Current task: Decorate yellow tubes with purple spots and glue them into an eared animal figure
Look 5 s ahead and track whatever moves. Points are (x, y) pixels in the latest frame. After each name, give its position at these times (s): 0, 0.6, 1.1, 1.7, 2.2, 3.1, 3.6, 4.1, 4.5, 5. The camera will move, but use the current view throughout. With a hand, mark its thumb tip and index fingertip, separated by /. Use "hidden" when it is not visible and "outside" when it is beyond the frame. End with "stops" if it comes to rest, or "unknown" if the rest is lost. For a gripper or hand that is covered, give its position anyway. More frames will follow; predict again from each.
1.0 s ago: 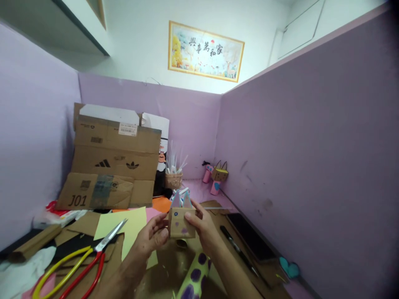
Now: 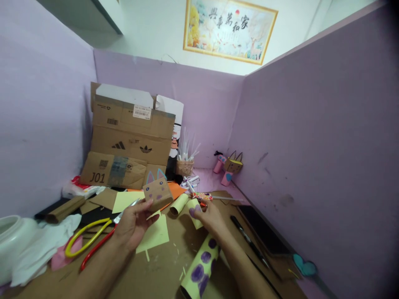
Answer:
cardboard animal head with ears: (158, 194) (179, 189) (181, 202) (182, 207) (186, 206) (199, 196) (197, 200) (189, 211) stops
short yellow tube with one purple patch: (196, 213) (180, 221) (183, 225) (184, 228) (185, 230) (184, 224) (183, 226) (181, 234) stops
left hand: (153, 201)/(153, 197) (179, 202)/(173, 187) (182, 215)/(175, 195) (181, 223)/(180, 199) (186, 225)/(181, 195) (191, 230)/(190, 228) (191, 234)/(191, 228) (188, 241)/(193, 228) (187, 245)/(193, 230) (183, 224)/(183, 203)
right hand: (192, 209)/(192, 201) (176, 222)/(177, 209) (177, 226)/(179, 212) (180, 231)/(181, 216) (184, 220)/(190, 195) (201, 200)/(200, 196) (194, 208)/(198, 194) (185, 225)/(191, 205) (186, 230)/(191, 203) (187, 235)/(185, 205)

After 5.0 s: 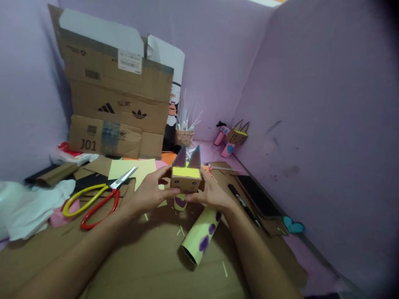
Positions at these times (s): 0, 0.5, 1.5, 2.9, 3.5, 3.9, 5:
cardboard animal head with ears: (186, 179) (178, 169) (148, 145) (180, 172) (153, 164) (151, 171) (187, 151)
short yellow tube with one purple patch: (181, 202) (187, 195) (169, 163) (189, 203) (202, 195) (196, 199) (196, 191)
long yellow tube with purple spots: (202, 234) (202, 234) (173, 202) (189, 199) stops
left hand: (181, 191)/(181, 171) (177, 179)/(173, 163) (145, 153)/(145, 148) (180, 182)/(176, 165) (155, 171)/(150, 159) (155, 179)/(149, 168) (186, 161)/(180, 144)
right hand: (185, 200)/(184, 172) (186, 199)/(186, 175) (162, 166)/(164, 164) (180, 209)/(180, 194) (206, 190)/(188, 179) (192, 205)/(185, 192) (190, 193)/(186, 187)

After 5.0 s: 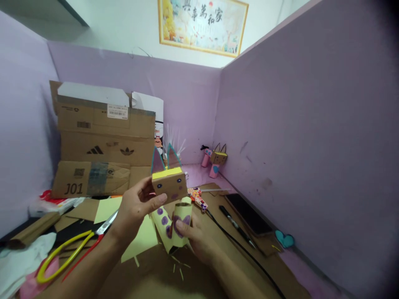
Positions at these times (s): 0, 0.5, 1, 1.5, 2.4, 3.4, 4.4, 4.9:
cardboard animal head with ears: (170, 184) (176, 192) (179, 195) (179, 197) (180, 199) (181, 200) (181, 199) (175, 190)
left hand: (168, 194)/(164, 178) (176, 200)/(170, 185) (178, 207)/(174, 189) (180, 213)/(177, 190) (177, 218)/(177, 194) (178, 218)/(178, 195) (178, 217)/(178, 195) (174, 205)/(172, 190)
right hand: (176, 225)/(174, 219) (171, 222)/(172, 217) (171, 222)/(174, 215) (171, 221)/(174, 215) (172, 221)/(177, 216) (171, 220)/(178, 216) (172, 221)/(177, 216) (175, 222)/(177, 212)

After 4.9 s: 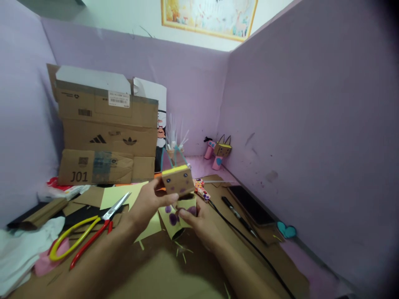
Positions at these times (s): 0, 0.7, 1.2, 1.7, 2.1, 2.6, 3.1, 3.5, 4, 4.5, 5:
cardboard animal head with ears: (178, 180) (140, 201) (134, 202) stops
short yellow tube with one purple patch: (188, 211) (187, 210) (160, 221) (161, 218) (159, 216) (156, 216) (154, 211) stops
floral hot glue gun: (201, 189) (201, 189) (201, 189) (202, 184) (202, 179) (193, 201) (182, 221) (176, 225) (177, 225) (183, 222) (186, 218)
left hand: (178, 194)/(176, 180) (152, 209)/(148, 192) (168, 223)/(171, 217) (165, 225)/(169, 217) (164, 221)/(166, 211) (160, 219)/(166, 210) (155, 217)/(162, 205) (150, 221)/(161, 205) (150, 220)/(158, 204) (152, 216)/(158, 203) (151, 214)/(158, 202)
right hand: (178, 210)/(181, 201) (176, 219)/(176, 202) (192, 192)/(192, 189) unknown

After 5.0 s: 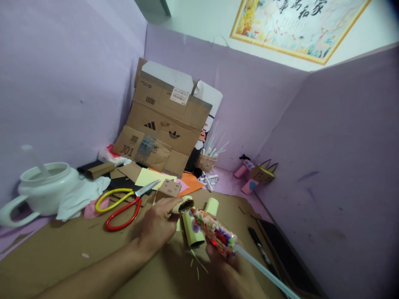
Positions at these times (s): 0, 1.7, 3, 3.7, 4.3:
right hand: (208, 244)/(206, 225) (208, 246)/(206, 226) (213, 239)/(209, 243) (211, 241)/(205, 238) unknown

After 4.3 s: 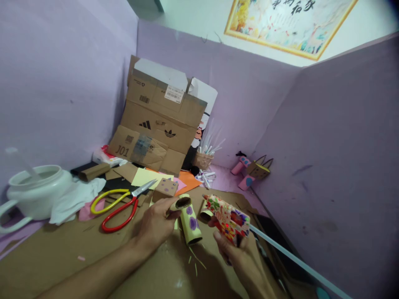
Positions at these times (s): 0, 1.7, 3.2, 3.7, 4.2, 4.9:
short yellow tube with one purple patch: (179, 204) (183, 209) stops

